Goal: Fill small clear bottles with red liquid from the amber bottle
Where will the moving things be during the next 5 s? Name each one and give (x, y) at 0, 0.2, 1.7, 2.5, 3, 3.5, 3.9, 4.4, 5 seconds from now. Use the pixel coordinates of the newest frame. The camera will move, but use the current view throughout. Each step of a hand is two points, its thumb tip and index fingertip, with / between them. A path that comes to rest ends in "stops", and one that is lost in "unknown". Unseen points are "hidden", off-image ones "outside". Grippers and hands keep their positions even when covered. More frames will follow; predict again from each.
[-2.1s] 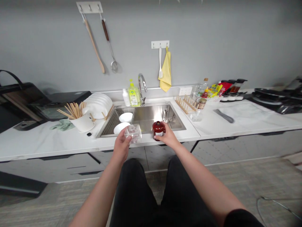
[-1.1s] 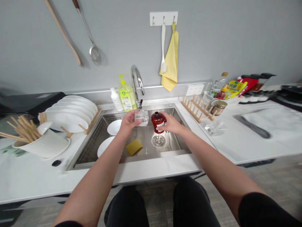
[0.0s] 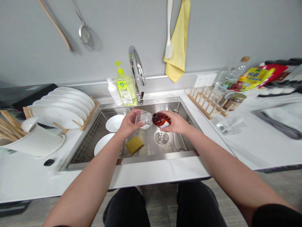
amber bottle with white label: (162, 120) (161, 121) (161, 122) (161, 125) stops
left hand: (145, 124)/(141, 112) (146, 125)/(142, 112) (147, 125)/(143, 113) (147, 127)/(146, 114) (147, 128)/(146, 115) stops
right hand: (161, 129)/(157, 114) (161, 130)/(156, 115) (161, 132)/(156, 118) (162, 134)/(157, 120) stops

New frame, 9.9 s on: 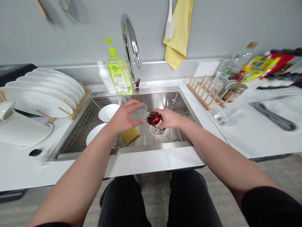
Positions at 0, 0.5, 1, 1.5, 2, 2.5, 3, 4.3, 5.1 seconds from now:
small clear square bottle: (139, 113) (140, 110) (142, 108) (143, 106) (146, 104) (149, 100) (152, 98) (162, 90) (167, 88)
amber bottle with white label: (155, 119) (154, 118) (155, 117) (155, 117) (156, 116) (158, 115) (158, 112) (160, 109) (161, 107)
left hand: (145, 121)/(146, 105) (145, 119)/(147, 103) (148, 117)/(150, 101) (150, 115)/(152, 98) (152, 113)/(154, 96) (153, 111)/(158, 95) (155, 108)/(161, 92) (159, 99)/(172, 87) (163, 96)/(175, 85)
right hand: (157, 128)/(150, 114) (157, 128)/(151, 113) (157, 127)/(152, 113) (156, 127)/(152, 112) (156, 126)/(153, 111) (157, 125)/(154, 110) (156, 122)/(154, 106) (157, 117)/(158, 99) (157, 116)/(160, 97)

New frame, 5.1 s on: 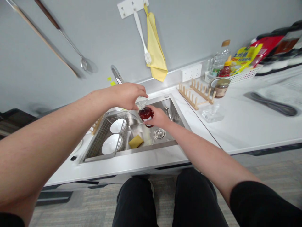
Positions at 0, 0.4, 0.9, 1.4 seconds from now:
small clear square bottle: (141, 102) (141, 102) (140, 103) (133, 105)
left hand: (138, 108)/(148, 98) (139, 108)/(150, 99) (139, 109)/(149, 99) (136, 113)/(140, 99)

